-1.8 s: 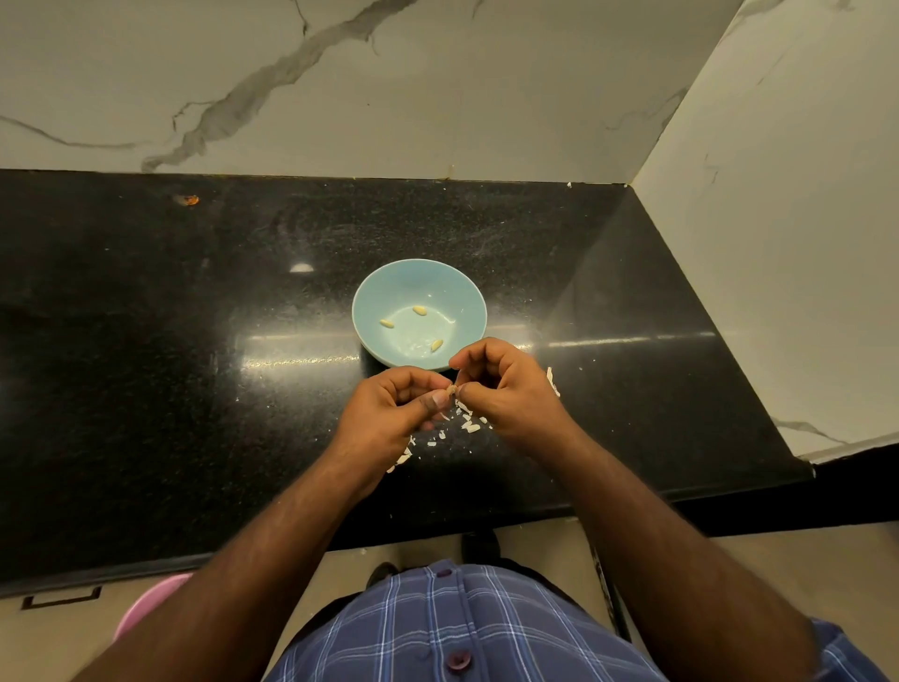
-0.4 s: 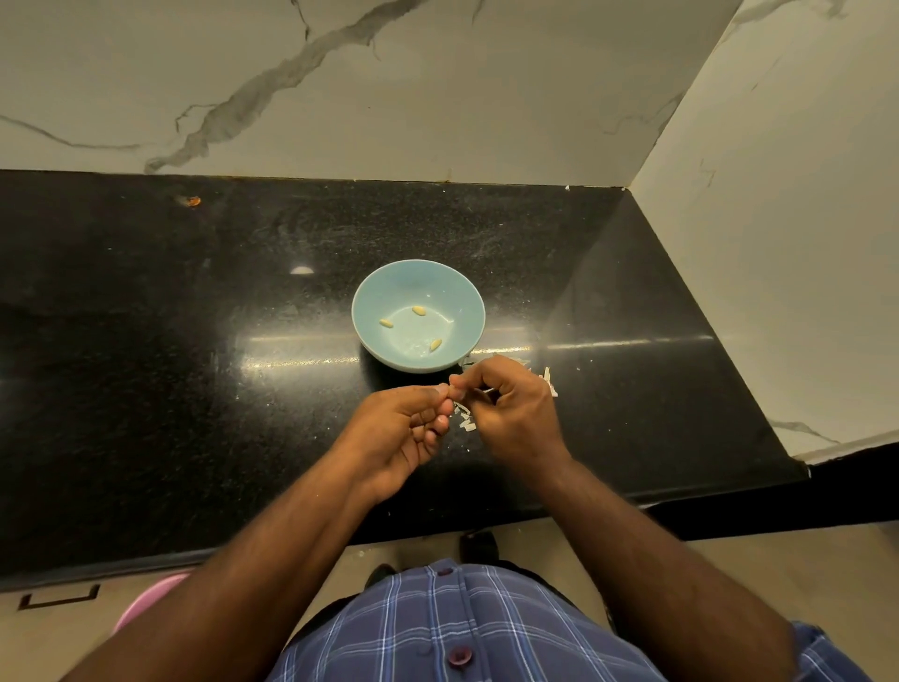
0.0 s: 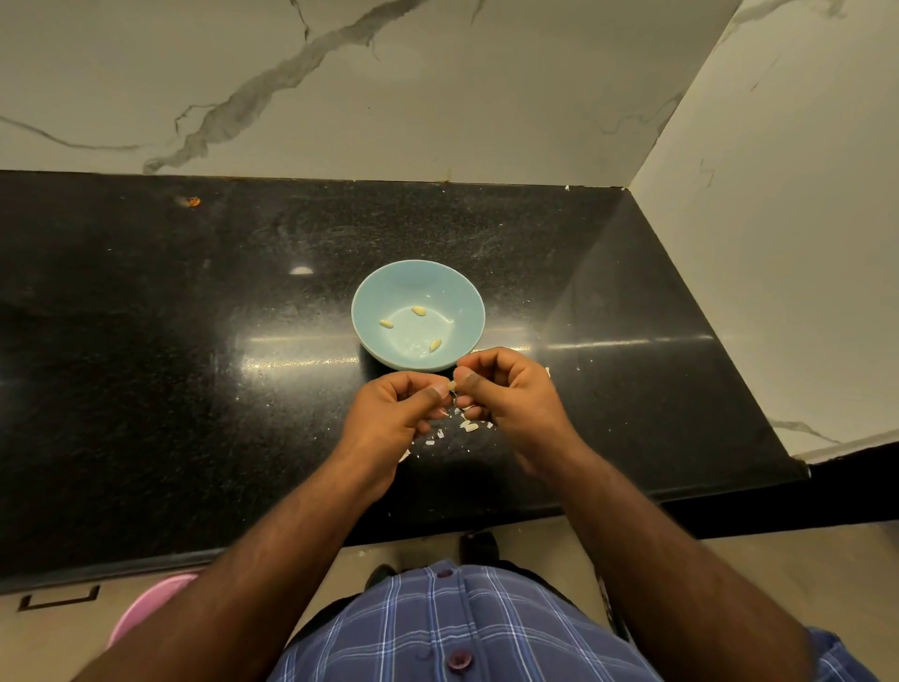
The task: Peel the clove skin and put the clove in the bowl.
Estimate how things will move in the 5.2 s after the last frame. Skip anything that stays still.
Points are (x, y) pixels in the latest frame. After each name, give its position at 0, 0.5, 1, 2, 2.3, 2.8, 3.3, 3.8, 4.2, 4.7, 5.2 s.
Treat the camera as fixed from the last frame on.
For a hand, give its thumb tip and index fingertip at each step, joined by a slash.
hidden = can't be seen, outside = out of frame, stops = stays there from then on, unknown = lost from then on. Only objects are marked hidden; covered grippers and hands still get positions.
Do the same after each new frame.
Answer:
right hand: (460, 378)/(461, 369) (460, 391)/(459, 373) (463, 394)/(462, 371) (468, 398)/(465, 388) (474, 397)/(466, 389) (454, 397)/(459, 369) (460, 394)/(463, 376) (452, 404)/(450, 383) (468, 390)/(464, 381) (453, 399)/(451, 379) (474, 379)/(468, 379)

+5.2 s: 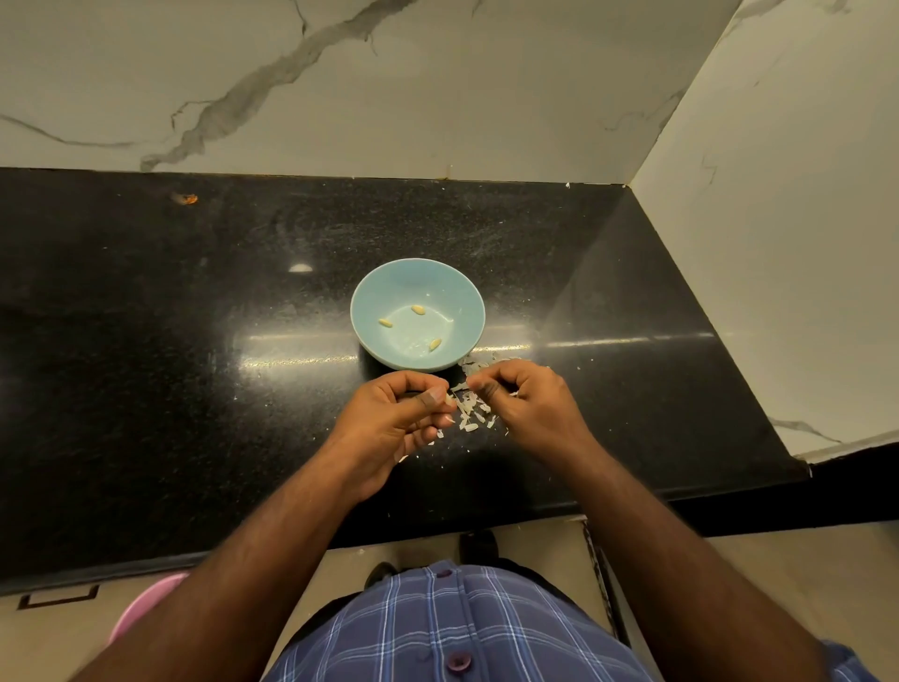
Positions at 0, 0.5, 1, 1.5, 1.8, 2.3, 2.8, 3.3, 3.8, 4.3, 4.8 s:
small garlic clove: (448, 401) (453, 403) (457, 403) (456, 406) (457, 405) (456, 404) (462, 410) (468, 409) (461, 396) stops
left hand: (443, 390)/(447, 388) (443, 399)/(451, 393) (439, 407)/(453, 393) (442, 404)/(455, 389) (444, 403)/(453, 392) (443, 399)/(451, 392) (452, 404)/(463, 403) (457, 408)/(460, 391) (450, 393)/(453, 386) stops
right hand: (474, 379)/(467, 380) (456, 408)/(464, 388) (461, 409)/(470, 384) (457, 413)/(461, 391) (459, 403)/(454, 387) (467, 404)/(463, 379) (468, 401)/(462, 384) (496, 385)/(478, 379) (467, 402)/(466, 377) stops

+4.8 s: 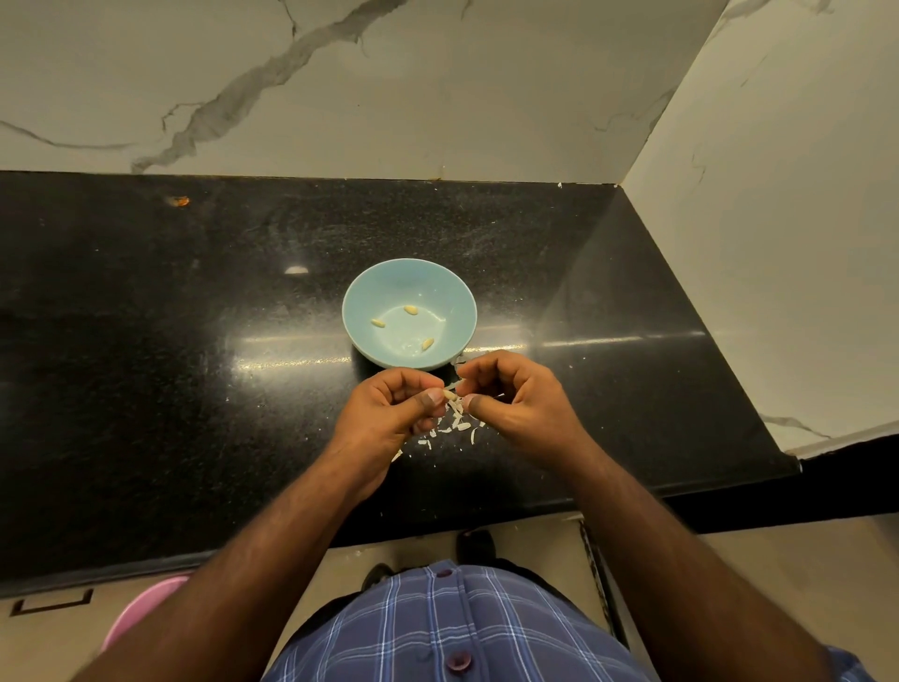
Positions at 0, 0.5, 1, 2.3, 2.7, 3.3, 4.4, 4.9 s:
left hand: (438, 394)/(441, 387) (439, 405)/(445, 397) (444, 406)/(452, 401) (444, 402)/(450, 396) (442, 399)/(449, 402) (440, 389)/(444, 391) (449, 390)/(454, 399) (444, 383)/(454, 393)
right hand: (465, 398)/(460, 375) (464, 400)/(456, 387) (478, 386)/(463, 381) (454, 404)/(456, 406) (458, 401)/(458, 400) (467, 387)/(466, 380) (454, 398)/(450, 385) (460, 386)/(460, 384)

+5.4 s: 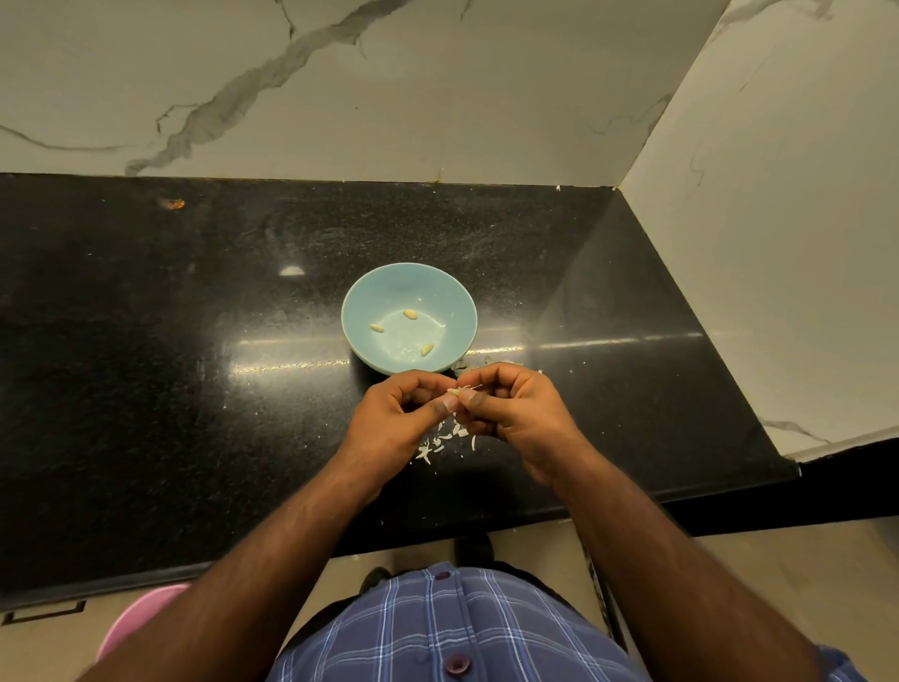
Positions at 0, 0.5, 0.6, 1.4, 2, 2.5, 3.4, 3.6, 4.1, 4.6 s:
small garlic clove: (454, 392) (448, 391) (450, 391) (469, 375) (444, 344) (414, 359) stops
small garlic clove: hidden hidden hidden hidden hidden hidden (409, 402) (414, 404) (433, 403) (437, 405)
left hand: (454, 396)/(456, 387) (440, 393)/(445, 390) (440, 392)/(446, 393) (402, 393)/(411, 385) (377, 404)/(383, 394) (369, 409)/(378, 395) (391, 412)/(393, 389) (407, 403)/(411, 388) (424, 404)/(432, 397) (433, 393)/(437, 407)
right hand: (463, 396)/(459, 386) (468, 393)/(463, 383) (460, 406)/(451, 376) (469, 381)/(470, 370) (446, 342)/(439, 339) (445, 430)/(438, 418) (425, 411)/(419, 414) (424, 418)/(417, 423) (438, 401)/(429, 375) (434, 414)/(434, 393)

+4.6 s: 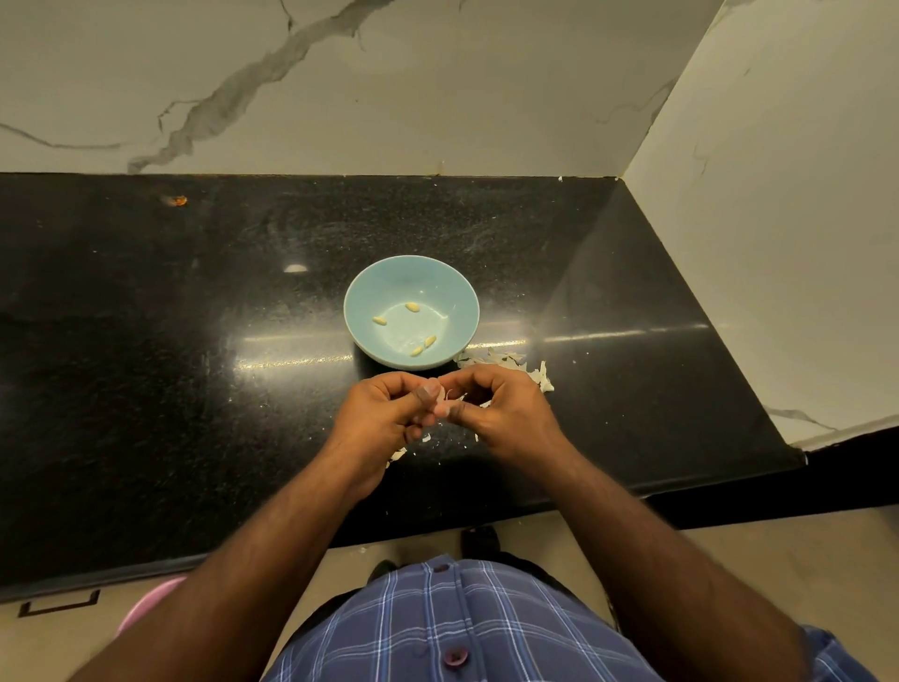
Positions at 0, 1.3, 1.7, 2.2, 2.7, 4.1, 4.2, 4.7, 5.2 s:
small garlic clove: (440, 395) (459, 403) (456, 406) (456, 403) (459, 406) (452, 390) (449, 391) (455, 387) (466, 392)
left hand: (436, 384)/(440, 398) (455, 404)/(459, 393) (456, 405)/(453, 395) (456, 410)/(445, 396) (453, 407)/(456, 400) (445, 392)/(443, 380) (444, 393)/(438, 379) (443, 399)/(456, 391) (460, 391)/(463, 384)
right hand: (437, 404)/(437, 384) (469, 399)/(463, 408) (485, 393)/(478, 399) (465, 404)/(453, 384) (463, 404)/(468, 385) (458, 394)/(469, 382) (457, 394)/(468, 380) (466, 388)/(470, 378) (473, 394)/(479, 376)

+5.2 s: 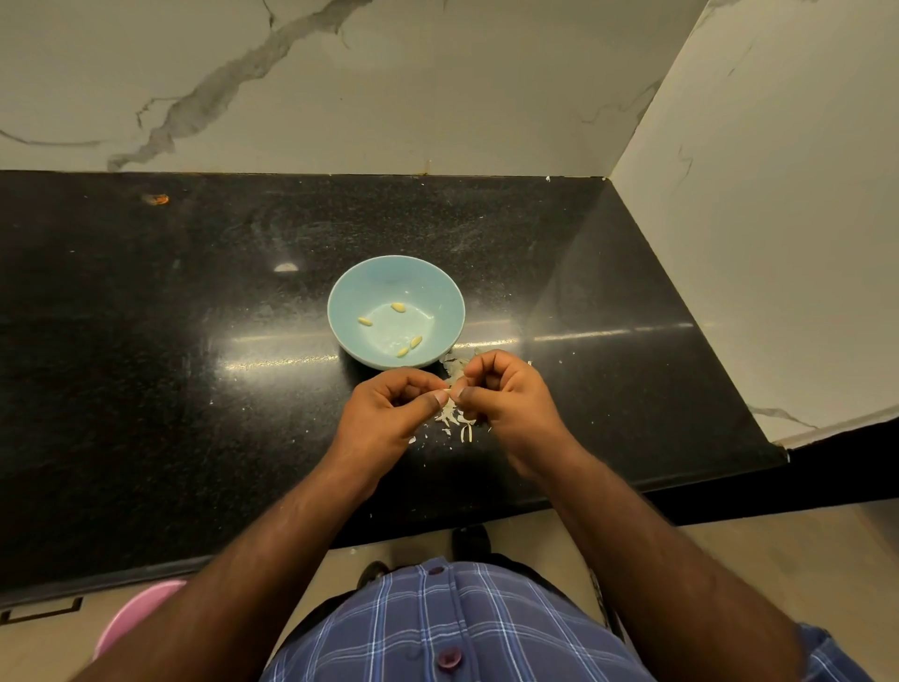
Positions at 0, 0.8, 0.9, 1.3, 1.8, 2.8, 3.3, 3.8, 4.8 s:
left hand: (443, 393)/(446, 386) (435, 406)/(442, 402) (434, 408)/(441, 403) (431, 404)/(440, 406) (440, 402)/(446, 411) (431, 395)/(441, 407) (439, 406)/(442, 402) (435, 404)/(434, 398) (432, 406)/(435, 395)
right hand: (457, 396)/(463, 378) (461, 408)/(450, 401) (464, 408)/(452, 402) (475, 393)/(460, 383) (445, 400)/(441, 394) (449, 404)/(448, 389) (450, 406)/(456, 386) (443, 401)/(447, 380) (445, 398)/(451, 381)

